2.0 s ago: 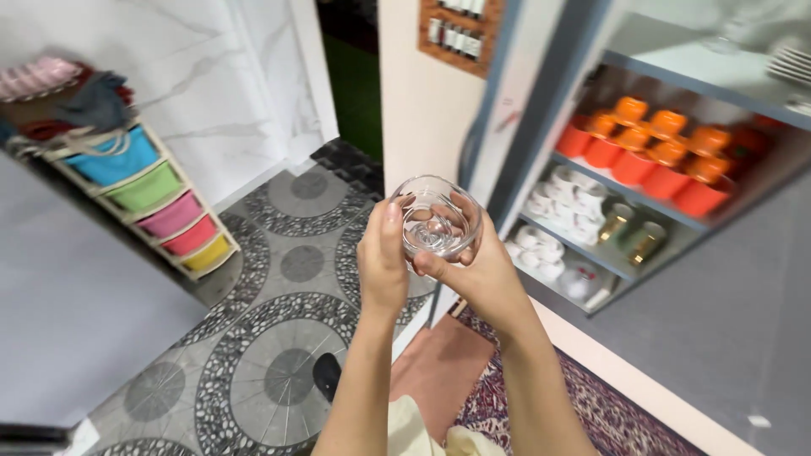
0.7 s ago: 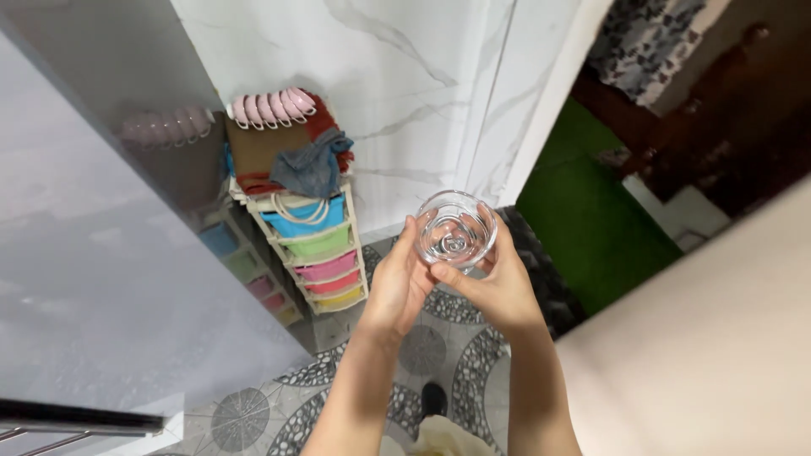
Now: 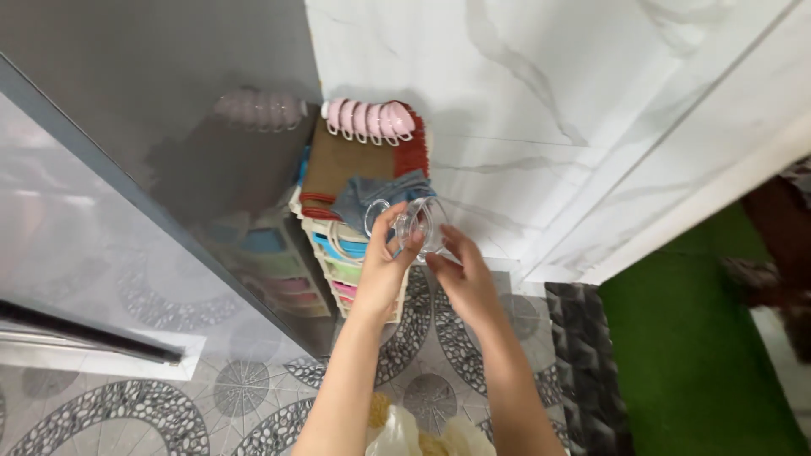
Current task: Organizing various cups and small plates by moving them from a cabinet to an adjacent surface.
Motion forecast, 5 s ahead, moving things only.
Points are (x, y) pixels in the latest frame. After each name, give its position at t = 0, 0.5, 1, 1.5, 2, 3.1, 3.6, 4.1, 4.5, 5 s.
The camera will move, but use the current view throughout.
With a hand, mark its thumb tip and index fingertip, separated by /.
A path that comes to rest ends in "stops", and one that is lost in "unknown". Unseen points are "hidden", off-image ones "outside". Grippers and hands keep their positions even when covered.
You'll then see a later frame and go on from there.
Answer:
clear glass footed dessert bowl: (408, 227) (346, 157) (346, 142) (354, 143) (340, 146) stops
left hand: (420, 235)/(407, 205) (367, 172)/(353, 148) (364, 156)/(351, 134) (369, 157)/(354, 135) (342, 153)/(337, 153) outside outside unknown
right hand: (432, 259)/(448, 227) (358, 193)/(359, 186) (360, 168)/(361, 165) (365, 169)/(367, 166) (376, 172)/(374, 162) outside unknown

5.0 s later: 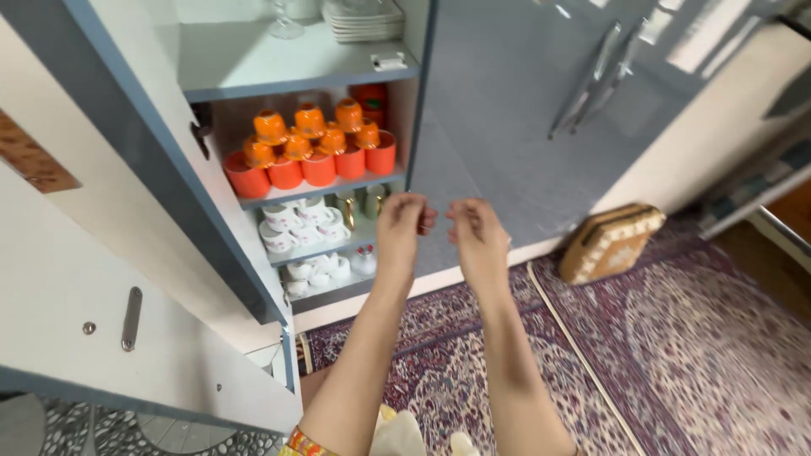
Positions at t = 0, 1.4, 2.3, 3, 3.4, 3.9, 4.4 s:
clear glass footed dessert bowl: (284, 13) outside (459, 230) hidden hidden hidden hidden
left hand: (418, 203)/(425, 202) outside (359, 203)/(376, 186) outside unknown
right hand: (460, 208)/(455, 206) (287, 3)/outside (419, 242)/(458, 148) outside unknown

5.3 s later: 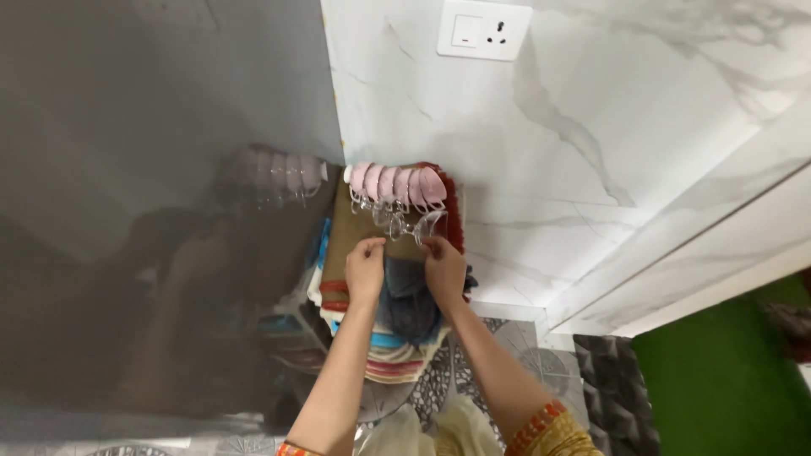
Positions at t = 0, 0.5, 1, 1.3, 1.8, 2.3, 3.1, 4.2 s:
clear glass footed dessert bowl: (423, 228) (416, 215) (412, 216) (413, 214) (411, 214) (397, 223) (397, 223) hidden
blue-grey cloth: (413, 298) (413, 298) (413, 298) (413, 298) (406, 296) (406, 292) (375, 167) hidden
left hand: (377, 242)/(380, 239) (382, 232)/(366, 210) (376, 231)/(362, 212) (377, 233)/(368, 219) (378, 260)/(386, 239) (387, 245)/(391, 231) (358, 200)/(359, 181) outside
right hand: (424, 245)/(426, 239) (420, 237)/(422, 231) (418, 237)/(421, 232) (417, 235)/(420, 230) (416, 236)/(421, 230) (441, 228)/(445, 226) (455, 219)/(444, 222) outside

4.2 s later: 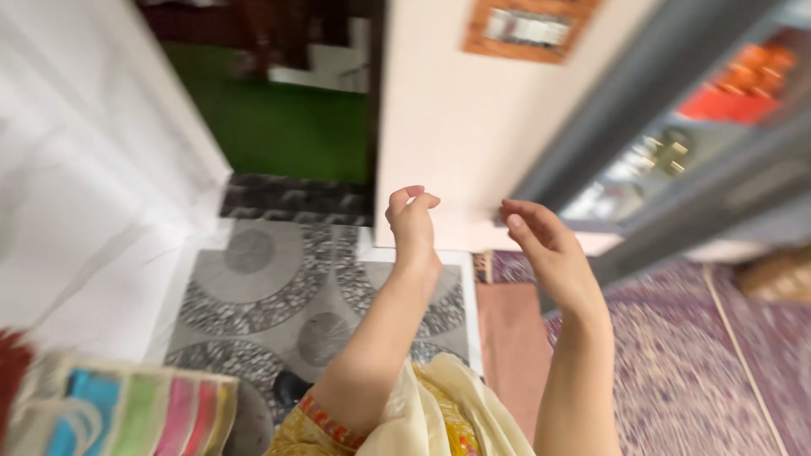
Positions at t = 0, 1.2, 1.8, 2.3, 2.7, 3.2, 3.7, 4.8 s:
left hand: (434, 200)/(424, 189) outside outside outside outside outside outside outside
right hand: (513, 220)/(505, 206) outside outside outside outside outside outside outside

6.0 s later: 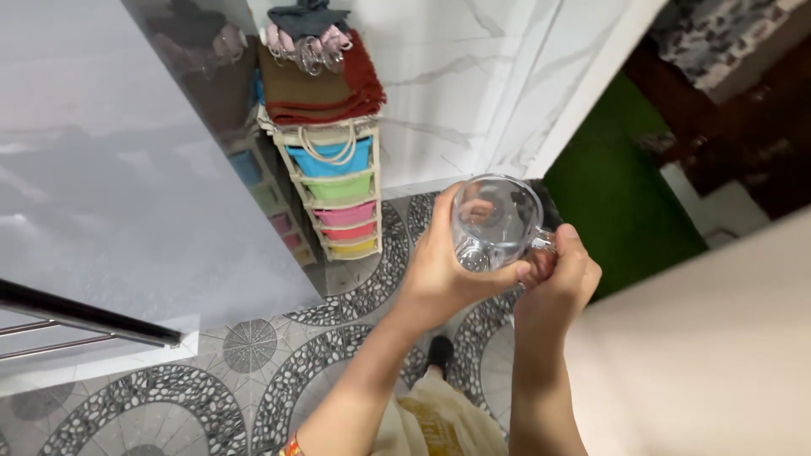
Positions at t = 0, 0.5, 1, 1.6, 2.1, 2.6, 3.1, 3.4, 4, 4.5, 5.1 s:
tall clear glass mug: (497, 228) (475, 96) (346, 70) (311, 46) (345, 45) (363, 70) (363, 66) (362, 65) (363, 67) (359, 25) (359, 25)
left hand: (525, 274)/(469, 183) (496, 122)/(445, 79) (352, 58)/(317, 68) (302, 39)/(284, 59) (324, 45)/(312, 73) (361, 71)/(342, 76) (354, 66)/(338, 72) (293, 65)/(293, 74) (294, 74)/(294, 82) (352, 49)/(356, 57) (502, 130)/(508, 137)
right hand: (573, 232)/(560, 271) (516, 88)/(512, 117) (370, 89)/(367, 83) (317, 49)/(330, 47) (365, 50)/(362, 45) (385, 89)/(391, 91) (386, 91)/(384, 96) (385, 90)/(385, 90) (391, 91)/(393, 90) (429, 73)/(425, 78) (555, 176)/(554, 177)

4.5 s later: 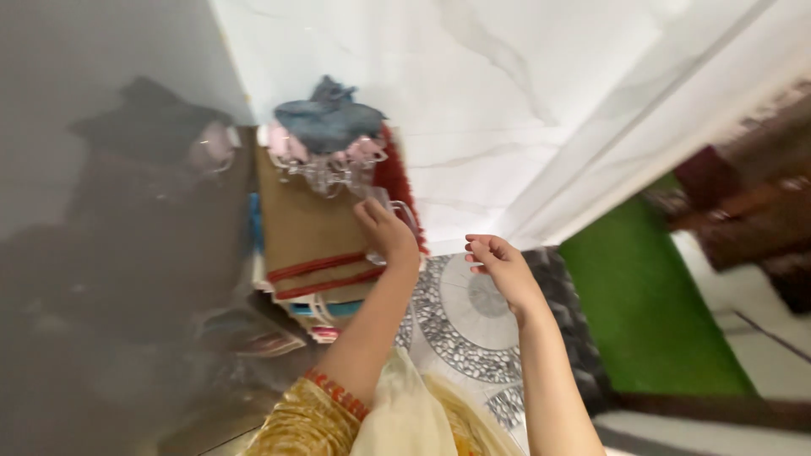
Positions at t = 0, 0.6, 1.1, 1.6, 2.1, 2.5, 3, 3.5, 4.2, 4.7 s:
left hand: (373, 202)/(377, 203) (583, 350)/(590, 356) outside outside outside unknown
right hand: (476, 244)/(468, 240) outside outside outside unknown

